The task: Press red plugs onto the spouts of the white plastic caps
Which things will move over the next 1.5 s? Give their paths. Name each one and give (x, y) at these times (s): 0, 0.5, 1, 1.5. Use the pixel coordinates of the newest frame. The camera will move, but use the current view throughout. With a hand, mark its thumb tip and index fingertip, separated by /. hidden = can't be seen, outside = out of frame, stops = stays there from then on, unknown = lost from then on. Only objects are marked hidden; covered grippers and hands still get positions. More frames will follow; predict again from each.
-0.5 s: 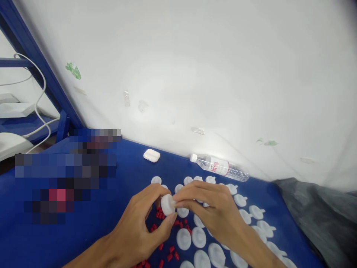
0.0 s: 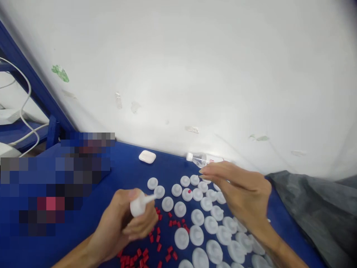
white plastic spout cap: (139, 205) (158, 194) (174, 178) (169, 165)
left hand: (145, 189)/(130, 229) (165, 196)/(162, 196) (154, 193)/(159, 187) (150, 188)/(155, 188)
right hand: (206, 176)/(198, 182) (176, 201)/(170, 183) (185, 180)/(178, 176) (204, 168)/(196, 163)

